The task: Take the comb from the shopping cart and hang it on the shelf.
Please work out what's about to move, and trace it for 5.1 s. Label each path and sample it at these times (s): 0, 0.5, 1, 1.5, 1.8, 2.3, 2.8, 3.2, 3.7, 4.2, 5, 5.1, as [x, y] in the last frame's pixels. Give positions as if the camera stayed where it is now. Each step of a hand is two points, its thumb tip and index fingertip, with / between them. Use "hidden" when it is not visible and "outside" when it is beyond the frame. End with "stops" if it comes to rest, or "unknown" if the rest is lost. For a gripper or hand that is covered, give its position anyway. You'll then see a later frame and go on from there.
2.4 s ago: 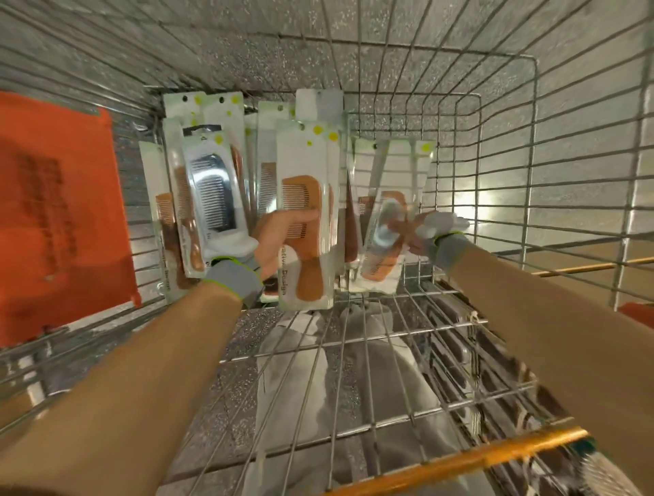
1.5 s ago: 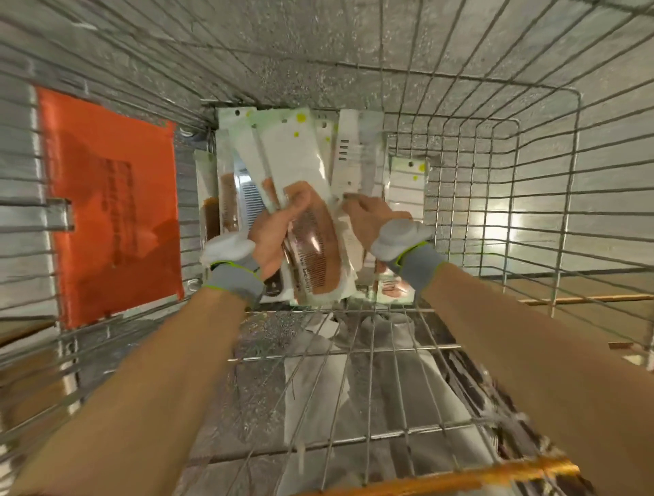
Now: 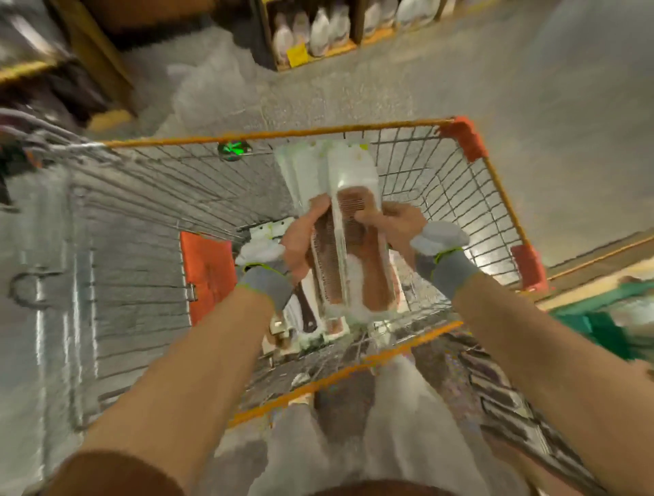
packaged wooden comb with handle: [362, 233] outside hidden hidden hidden hidden hidden hidden hidden hidden hidden hidden
packaged curved wooden comb: [323, 233] outside hidden hidden hidden hidden hidden hidden hidden hidden hidden hidden
left hand: [336, 198]/[347, 212] outside/[602, 192] unknown
right hand: [355, 214]/[361, 214] outside unknown

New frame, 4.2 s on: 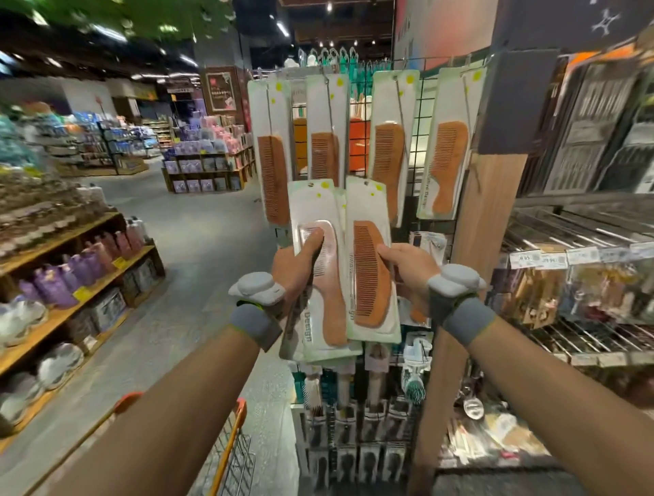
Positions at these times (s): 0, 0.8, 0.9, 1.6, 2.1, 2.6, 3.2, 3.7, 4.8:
packaged curved wooden comb: [371, 261] [387, 323] [389, 318] [397, 308] [399, 309] [383, 285] [395, 285] stops
packaged wooden comb with handle: [321, 271] [324, 331] [328, 328] [357, 313] [363, 309] [361, 305] [354, 326] [359, 322] [521, 150]
packaged wooden comb with handle: hidden hidden hidden hidden hidden hidden hidden [332, 343] [418, 193]
left hand: [322, 226]/[319, 251] [310, 297]/[312, 312] [313, 296]/[315, 311] [333, 288]/[337, 305] [339, 284]/[341, 298] [339, 286]/[343, 298] [341, 290]/[337, 309] [341, 296]/[341, 299] [418, 156]/[418, 168]
right hand: [374, 246]/[369, 260] [390, 316]/[393, 318] [391, 313]/[394, 314] [397, 308]/[396, 309] [396, 307]/[397, 311] [384, 283]/[388, 291] [347, 318]/[359, 326] [361, 302]/[359, 318] [498, 154]/[496, 163]

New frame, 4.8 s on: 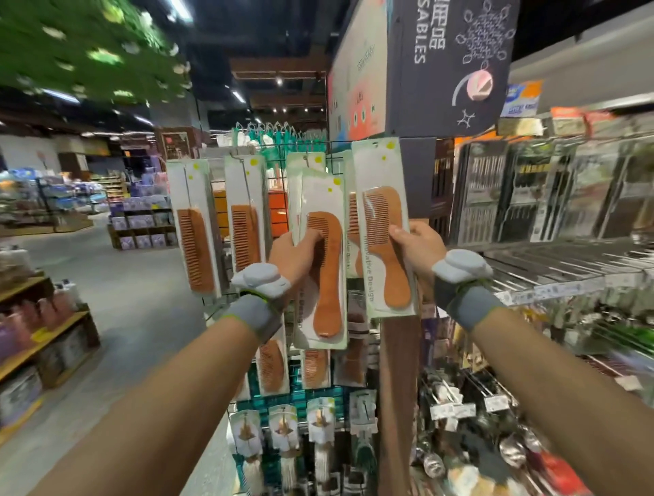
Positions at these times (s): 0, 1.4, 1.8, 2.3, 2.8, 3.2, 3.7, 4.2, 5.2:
packaged wooden comb with handle: [385, 230] [366, 217] [354, 209] stops
packaged wooden comb with handle: [323, 261] [320, 254] [315, 271] [337, 272] [319, 229] [308, 229] [313, 233] [310, 224] [308, 214]
packaged wooden comb with handle: hidden hidden hidden [280, 283] [271, 265] [265, 263] [265, 266] [277, 264] [379, 228]
left hand: [319, 228]/[321, 238] [316, 225]/[320, 234] [309, 239]/[313, 248] [280, 249]/[286, 259] [267, 234]/[273, 247] [261, 232]/[264, 245] [262, 236]/[264, 249] [273, 237]/[278, 250] [370, 218]/[364, 218]
right hand: [389, 224]/[392, 230] [363, 213]/[378, 227] [351, 251]/[351, 251] [340, 266]/[342, 275] [327, 228]/[326, 229] [314, 228]/[314, 236] [316, 229]/[320, 237] [310, 227]/[325, 237] [391, 214]/[392, 222]

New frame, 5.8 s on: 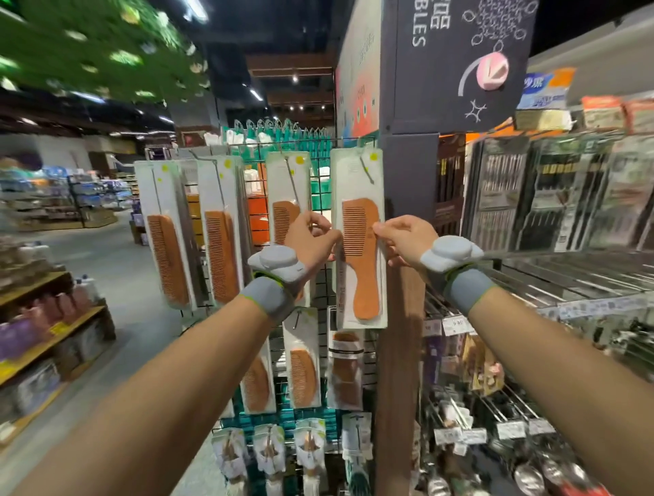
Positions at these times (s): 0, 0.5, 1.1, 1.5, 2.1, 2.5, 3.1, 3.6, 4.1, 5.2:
packaged wooden comb with handle: [360, 240] [353, 224] [353, 233] hidden hidden hidden hidden hidden hidden hidden
left hand: [336, 237]/[329, 226] [342, 233]/[351, 227] [223, 361]/[225, 367] outside outside outside outside outside outside outside
right hand: [373, 222]/[379, 237] [364, 229]/[364, 235] [232, 351]/[231, 358] outside outside outside outside outside outside outside

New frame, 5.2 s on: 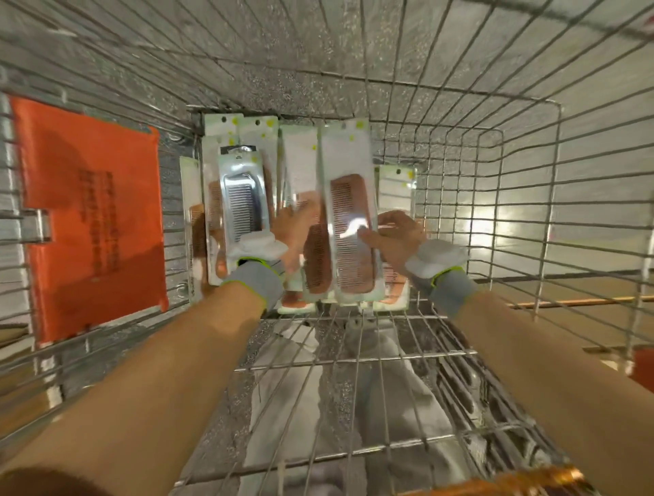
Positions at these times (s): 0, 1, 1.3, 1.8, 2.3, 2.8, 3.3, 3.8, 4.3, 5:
packaged straight wooden comb: [352, 217] [326, 225] [332, 213] hidden hidden hidden hidden hidden hidden hidden
packaged curved wooden comb: hidden [412, 230] [380, 221] [328, 232] [311, 233] [301, 228] hidden hidden hidden hidden
packaged pale wooden comb: hidden [384, 230] [384, 230] [384, 230] [378, 237] [357, 220] [252, 217] [226, 225] [238, 225] [274, 224]
packaged curved wooden comb: [295, 204] [295, 204] [295, 204] [295, 204] [295, 204] [295, 204] [295, 204] [304, 208] [335, 197] [322, 214]
left hand: [320, 199]/[308, 206] [335, 213]/[328, 209] [347, 208]/[335, 206] [334, 208]/[327, 210] [311, 210]/[303, 210] [295, 206]/[285, 204] [246, 184]/[252, 204] [230, 195]/[232, 204] [243, 195]/[238, 205] [280, 198]/[272, 206]
right hand: [360, 231]/[372, 222] [406, 229]/[427, 223] [385, 226]/[395, 211] [384, 233]/[391, 220] [384, 247]/[396, 238] [357, 219]/[370, 212] [272, 214]/[273, 216] [302, 208]/[331, 213] [326, 211]/[349, 197] [323, 211]/[328, 198]

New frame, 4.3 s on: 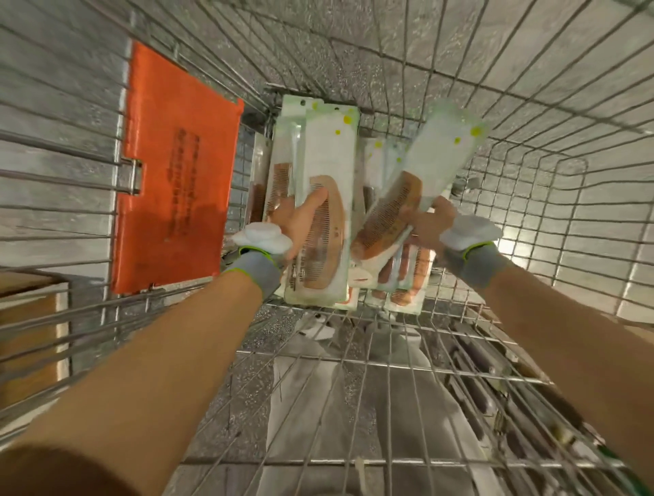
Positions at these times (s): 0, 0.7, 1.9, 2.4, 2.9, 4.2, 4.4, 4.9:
packaged pale wooden comb: [324, 210] [352, 215] hidden hidden hidden hidden hidden hidden
packaged curved wooden comb: [407, 199] [401, 214] [363, 228] [371, 230] [427, 224] hidden hidden hidden
packaged wide wooden comb: hidden hidden [419, 243] [409, 244] [527, 245] hidden hidden hidden
left hand: [329, 181]/[304, 191] [354, 190]/[336, 197] [376, 190]/[359, 209] [383, 191]/[366, 209] [468, 172]/[427, 208] unknown
right hand: [397, 211]/[417, 201] [405, 211]/[408, 199] [423, 240]/[442, 241] [415, 238]/[421, 243] [547, 226]/[561, 221] unknown

